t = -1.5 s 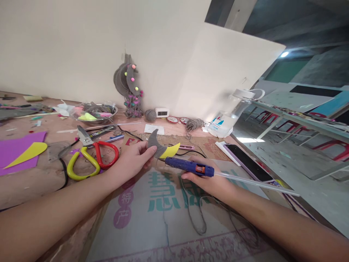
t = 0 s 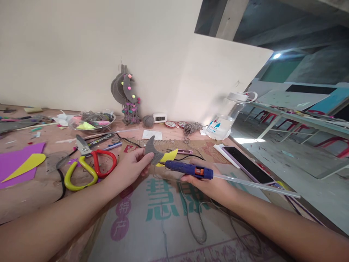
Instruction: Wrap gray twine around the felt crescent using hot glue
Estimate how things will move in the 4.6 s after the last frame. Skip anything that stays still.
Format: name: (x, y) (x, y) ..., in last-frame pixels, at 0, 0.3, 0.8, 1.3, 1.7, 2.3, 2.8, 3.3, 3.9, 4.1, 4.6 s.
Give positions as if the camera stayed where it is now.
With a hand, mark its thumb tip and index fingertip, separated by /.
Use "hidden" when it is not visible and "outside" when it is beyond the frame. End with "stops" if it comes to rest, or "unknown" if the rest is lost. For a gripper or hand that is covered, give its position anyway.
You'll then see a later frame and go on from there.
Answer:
blue hot glue gun: (190, 170) (191, 168) (193, 166) (194, 163) (194, 162) (193, 159) (193, 132) (178, 129) (167, 127) stops
yellow felt crescent partly wrapped in gray twine: (158, 156) (158, 156) (158, 157) (158, 157) (158, 157) (158, 156) (158, 156) (156, 152) (153, 146) (153, 147) (159, 166)
loose gray twine strand: (201, 217) (201, 217) (201, 217) (201, 217) (201, 217) (201, 217) (201, 217) (201, 217) (201, 217) (197, 224) (195, 216)
left hand: (154, 153)/(149, 164) (154, 154)/(149, 164) (154, 154)/(150, 164) (155, 154)/(149, 164) (154, 155)/(149, 165) (155, 155)/(149, 164) (154, 151)/(149, 162) (153, 149)/(149, 158) (148, 146)/(147, 155) (149, 146)/(148, 156) (156, 155)/(159, 155)
right hand: (181, 177)/(185, 173) (183, 175)/(182, 167) (185, 172)/(183, 164) (186, 170)/(187, 165) (186, 168)/(186, 163) (188, 164)/(186, 158) (190, 137)/(187, 136) unknown

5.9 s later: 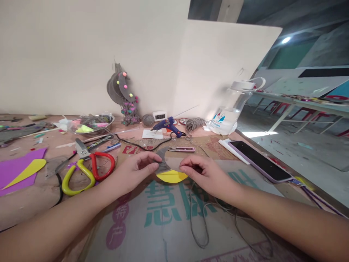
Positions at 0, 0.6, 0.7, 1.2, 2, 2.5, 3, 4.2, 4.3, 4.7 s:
left hand: (159, 164)/(162, 162) (158, 164)/(160, 163) (158, 165)/(160, 163) (158, 165)/(160, 164) (161, 178)/(167, 167) (159, 177)/(167, 166) (160, 178)/(168, 168) (161, 165)/(164, 168) (161, 164)/(162, 168) (159, 162)/(158, 169)
right hand: (182, 167)/(182, 171) (181, 168)/(181, 172) (181, 168)/(180, 172) (181, 164)/(175, 158) (177, 171)/(181, 177) (178, 170)/(181, 177) (178, 168)/(180, 175) (181, 163)/(177, 164) (183, 160)/(176, 154) (177, 174)/(177, 178)

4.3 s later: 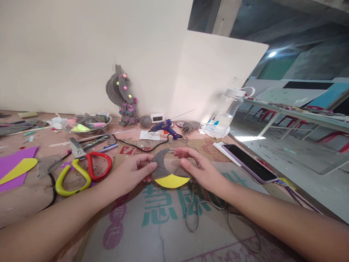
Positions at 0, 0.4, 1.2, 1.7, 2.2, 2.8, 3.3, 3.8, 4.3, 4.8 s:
blue hot glue gun: (164, 127) (164, 127) (164, 127) (164, 127) (164, 127) (164, 127) (163, 126) (183, 120) (195, 157) (193, 159)
yellow felt crescent partly wrapped in gray twine: (165, 174) (161, 173) (164, 176) (161, 171) (159, 171) (155, 159) stops
left hand: (159, 164)/(160, 168) (158, 162)/(156, 169) (160, 168)/(161, 175) (159, 165)/(156, 173) (160, 166)/(157, 174) (154, 156)/(150, 164) stops
right hand: (181, 161)/(174, 154) (174, 174)/(174, 177) (178, 166)/(176, 171) (175, 173)/(174, 174) (181, 171)/(181, 173) (188, 149)/(184, 146) (165, 133)/(166, 127) (178, 129)/(176, 129) (189, 164)/(189, 164) (187, 165)/(190, 166)

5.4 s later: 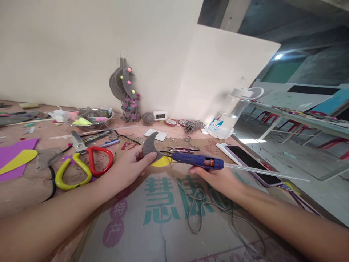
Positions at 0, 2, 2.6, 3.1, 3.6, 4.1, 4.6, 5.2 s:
blue hot glue gun: (197, 161) (164, 119) (163, 124) stops
yellow felt crescent partly wrapped in gray twine: (156, 156) (161, 161) (160, 161) (159, 158) (159, 162) (162, 170) (161, 165) (160, 162)
loose gray twine strand: (201, 201) (201, 201) (201, 201) (201, 201) (202, 203) (203, 205) (203, 205) (198, 216)
left hand: (156, 153)/(150, 162) (160, 156)/(158, 164) (161, 157)/(159, 164) (157, 154)/(153, 161) (159, 157)/(152, 166) (162, 164)/(157, 174) (160, 159)/(155, 169) (157, 156)/(159, 149)
right hand: (190, 168)/(191, 165) (160, 126)/(163, 126) (161, 130)/(163, 130) (182, 132)/(179, 132) (181, 157)/(180, 157) (178, 156)/(178, 158) (181, 159)/(182, 161) (168, 189)/(173, 180)

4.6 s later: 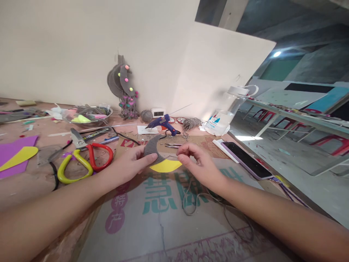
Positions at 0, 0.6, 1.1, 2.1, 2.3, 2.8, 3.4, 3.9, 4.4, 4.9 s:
loose gray twine strand: (197, 195) (193, 205) (196, 196) stops
left hand: (159, 154)/(154, 164) (156, 151)/(158, 145) (159, 157)/(158, 145) (159, 158)/(154, 163) (159, 156)/(154, 164) (160, 156)/(154, 167) (157, 151)/(155, 154) stops
right hand: (178, 154)/(179, 156) (166, 182)/(170, 173) (169, 159)/(167, 162) (169, 163)/(168, 167) (171, 156)/(171, 163) (171, 156)/(175, 168) (174, 150)/(169, 155) (177, 149)/(182, 162) (175, 153)/(171, 155) (169, 161)/(169, 166)

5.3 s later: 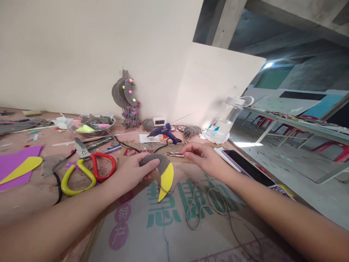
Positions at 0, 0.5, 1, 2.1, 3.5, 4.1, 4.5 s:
blue hot glue gun: (164, 130) (163, 130) (171, 119) (190, 174) (189, 175) (191, 173) (192, 170)
right hand: (185, 154)/(183, 155) (167, 137)/(168, 131) (171, 129)/(168, 129) (184, 184)/(190, 183) (182, 184)/(190, 183) (184, 180)/(190, 180) (185, 177)/(186, 173)

